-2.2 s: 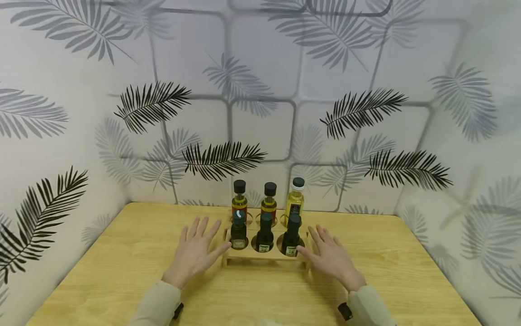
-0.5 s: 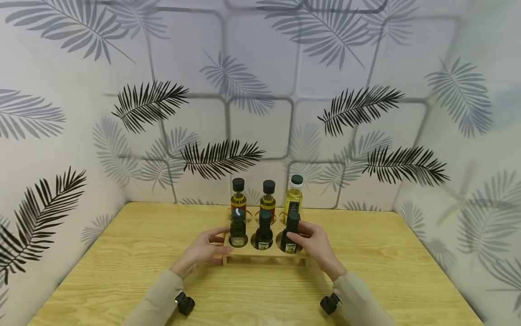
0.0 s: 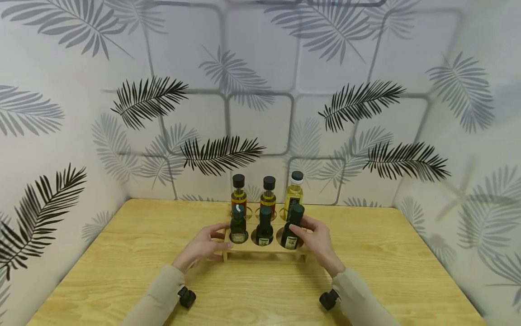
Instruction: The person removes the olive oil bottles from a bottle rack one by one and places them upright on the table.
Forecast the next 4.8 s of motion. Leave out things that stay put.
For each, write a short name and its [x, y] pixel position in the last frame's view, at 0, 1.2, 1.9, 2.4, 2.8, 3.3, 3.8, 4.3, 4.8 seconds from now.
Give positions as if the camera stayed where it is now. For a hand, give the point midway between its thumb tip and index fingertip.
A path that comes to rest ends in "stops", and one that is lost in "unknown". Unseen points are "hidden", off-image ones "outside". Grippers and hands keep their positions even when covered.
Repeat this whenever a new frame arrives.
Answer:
small dark olive oil bottle with white label: [292, 229] [311, 212] [323, 205] stops
right hand: [289, 217] [309, 199] [319, 193] [318, 196] [317, 198] [317, 197] [318, 198] [320, 197] [321, 204]

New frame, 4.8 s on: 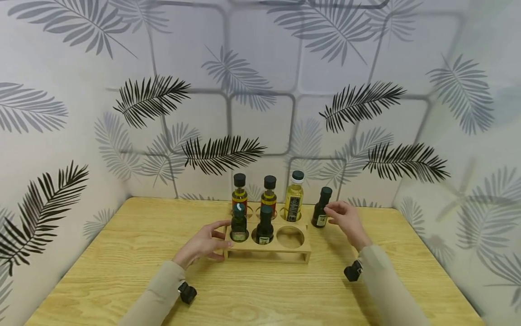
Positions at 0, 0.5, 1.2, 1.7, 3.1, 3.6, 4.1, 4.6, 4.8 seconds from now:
small dark olive oil bottle with white label: [265, 227] [265, 227] [265, 227] [265, 227] [265, 224] [272, 216] [282, 213] [294, 215] [299, 213]
right hand: [321, 204] [304, 211] [287, 214] [274, 216] [264, 212] [271, 204] [279, 204] [290, 203] [296, 202]

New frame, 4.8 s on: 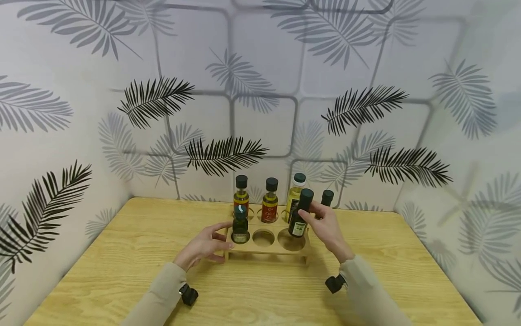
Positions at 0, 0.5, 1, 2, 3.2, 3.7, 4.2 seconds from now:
small dark olive oil bottle with white label: [300, 215] [314, 214] [328, 216] [345, 220] [344, 215] stops
right hand: [298, 204] [310, 201] [323, 203] [338, 205] [340, 200] stops

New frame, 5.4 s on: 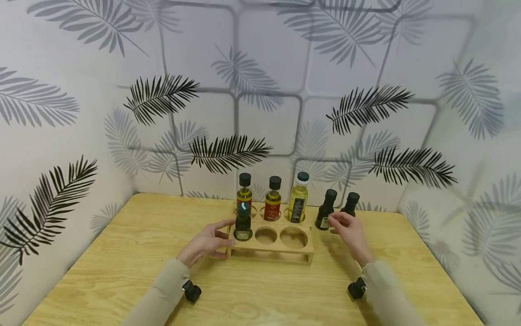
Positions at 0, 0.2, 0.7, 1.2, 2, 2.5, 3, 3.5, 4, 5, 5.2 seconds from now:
dark green olive oil bottle with marked cap: [243, 224] [243, 224] [243, 224] [243, 224] [243, 224] [243, 224] [243, 224] [244, 223] [247, 218] [267, 217] [274, 216]
right hand: [324, 213] [316, 214] [297, 218] [279, 221] [258, 221] [251, 218] [243, 218] [244, 217] [248, 209] [271, 205] [278, 204]

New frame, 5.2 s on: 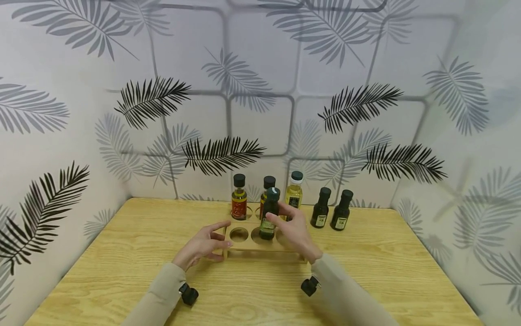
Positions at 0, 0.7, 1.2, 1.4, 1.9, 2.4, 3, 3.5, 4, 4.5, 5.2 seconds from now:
dark green olive oil bottle with marked cap: [269, 216] [285, 215] [295, 215] [299, 215] [309, 215] [320, 215] [328, 219] [339, 223] [349, 223] [355, 222] [364, 218]
right hand: [272, 204] [287, 203] [296, 203] [299, 204] [310, 203] [319, 203] [327, 206] [337, 211] [346, 211] [353, 211] [358, 208]

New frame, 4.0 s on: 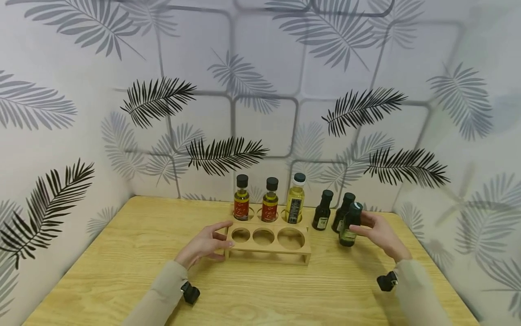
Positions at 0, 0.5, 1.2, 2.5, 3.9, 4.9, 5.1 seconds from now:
dark green olive oil bottle with marked cap: [351, 225] [357, 225] [366, 221] [367, 218] stops
right hand: [348, 214] [355, 214] [360, 211] [359, 205] [364, 203] [356, 209] [346, 211]

